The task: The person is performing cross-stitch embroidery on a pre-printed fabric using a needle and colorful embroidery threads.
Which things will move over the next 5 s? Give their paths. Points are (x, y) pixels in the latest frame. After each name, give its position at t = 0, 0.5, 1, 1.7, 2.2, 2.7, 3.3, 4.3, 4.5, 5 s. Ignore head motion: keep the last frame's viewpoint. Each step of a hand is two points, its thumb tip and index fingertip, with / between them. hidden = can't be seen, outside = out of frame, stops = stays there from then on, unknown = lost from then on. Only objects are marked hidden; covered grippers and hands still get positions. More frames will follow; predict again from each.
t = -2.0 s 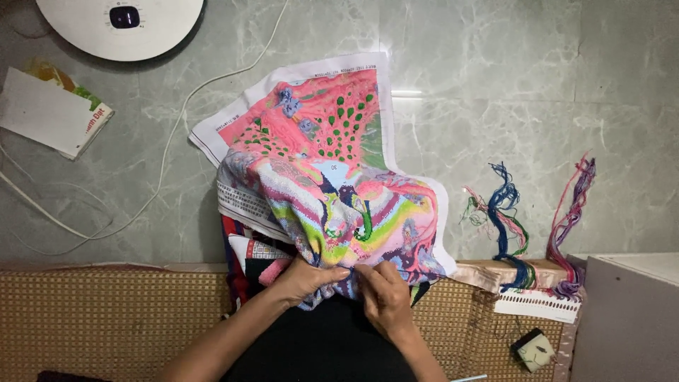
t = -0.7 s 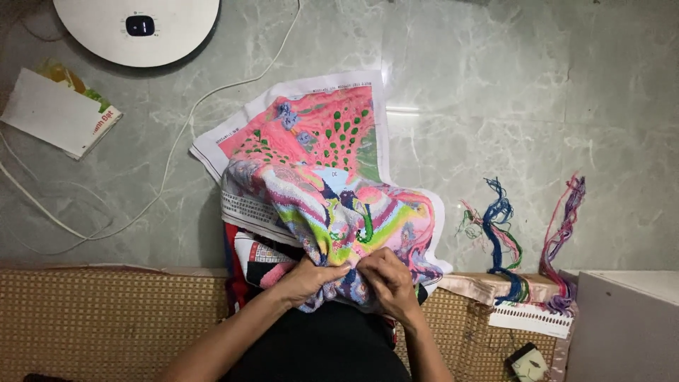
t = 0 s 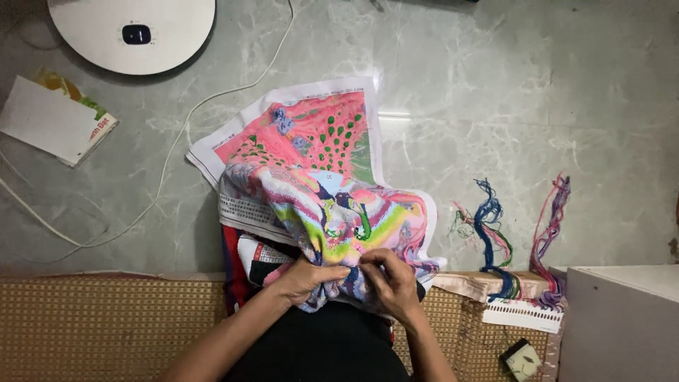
embroidery needle with thread: (359, 264) (350, 260) (353, 252) (358, 242) (352, 264) stops
right hand: (363, 268)/(362, 259) (345, 271)/(346, 258) unknown

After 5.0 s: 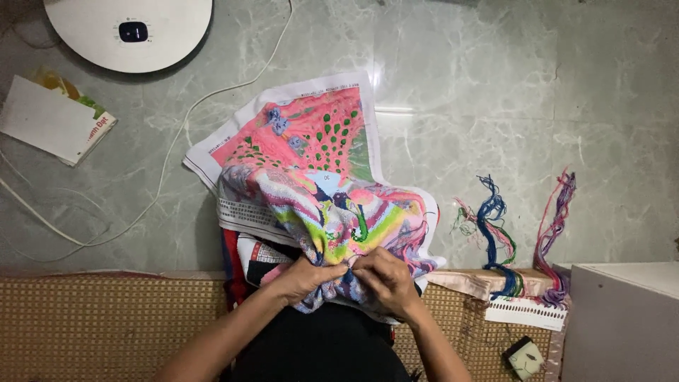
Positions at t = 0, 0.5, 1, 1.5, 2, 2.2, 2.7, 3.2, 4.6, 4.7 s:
right hand: (357, 273)/(356, 270) (356, 270)/(356, 263) (354, 277)/(357, 276) (607, 327)/(612, 338) unknown

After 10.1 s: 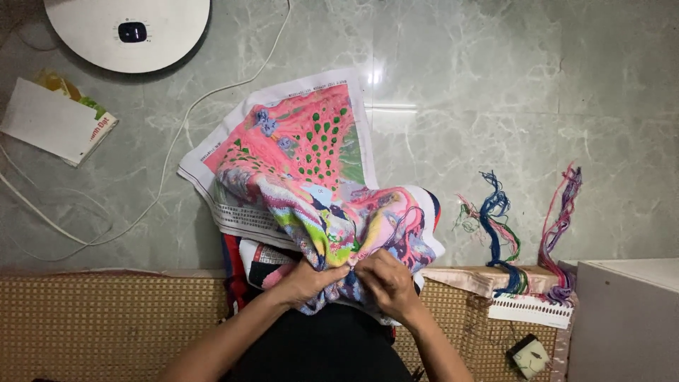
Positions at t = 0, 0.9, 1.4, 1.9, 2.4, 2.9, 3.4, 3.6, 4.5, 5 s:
colorful printed cross-stitch fabric: (311, 197) (303, 209) (303, 212) (303, 205) (310, 199) stops
right hand: (358, 274)/(356, 269) (345, 280)/(341, 267) outside/(627, 377) unknown

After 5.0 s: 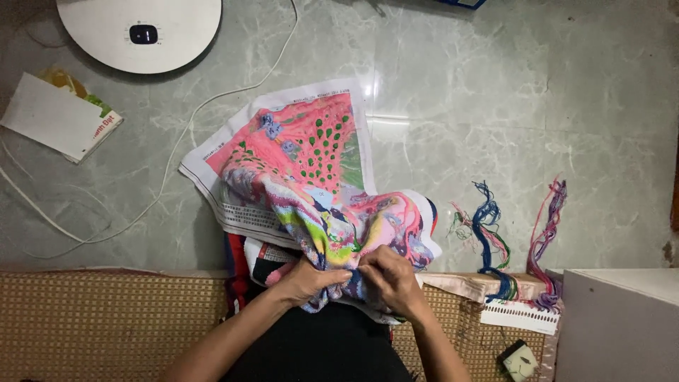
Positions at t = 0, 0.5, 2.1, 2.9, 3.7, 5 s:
left hand: (345, 279)/(351, 252) (344, 284)/(354, 261) (358, 290)/(358, 264) (319, 262)/(308, 251) (341, 274)/(333, 254) (337, 275)/(342, 259)
right hand: (361, 269)/(362, 269) (345, 272)/(352, 263) (440, 235)/(449, 231) (419, 245)/(431, 250) (428, 247)/(440, 252) (358, 279)/(352, 268)

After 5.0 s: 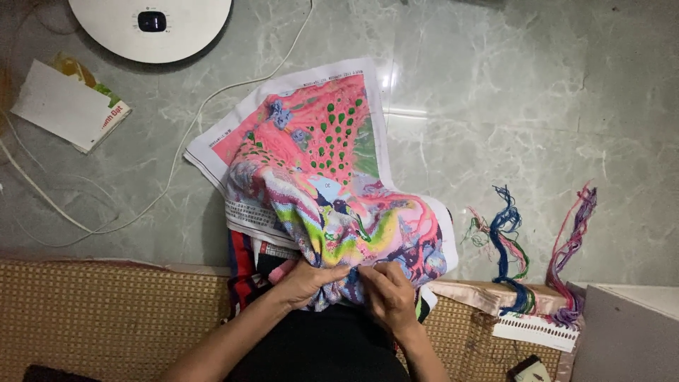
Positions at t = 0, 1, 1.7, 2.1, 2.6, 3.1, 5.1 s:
right hand: (366, 279)/(360, 266) (362, 276)/(358, 265) (364, 273)/(359, 265) (362, 273)/(356, 266) (360, 270)/(360, 269) (354, 275)/(356, 268) (678, 361)/outside

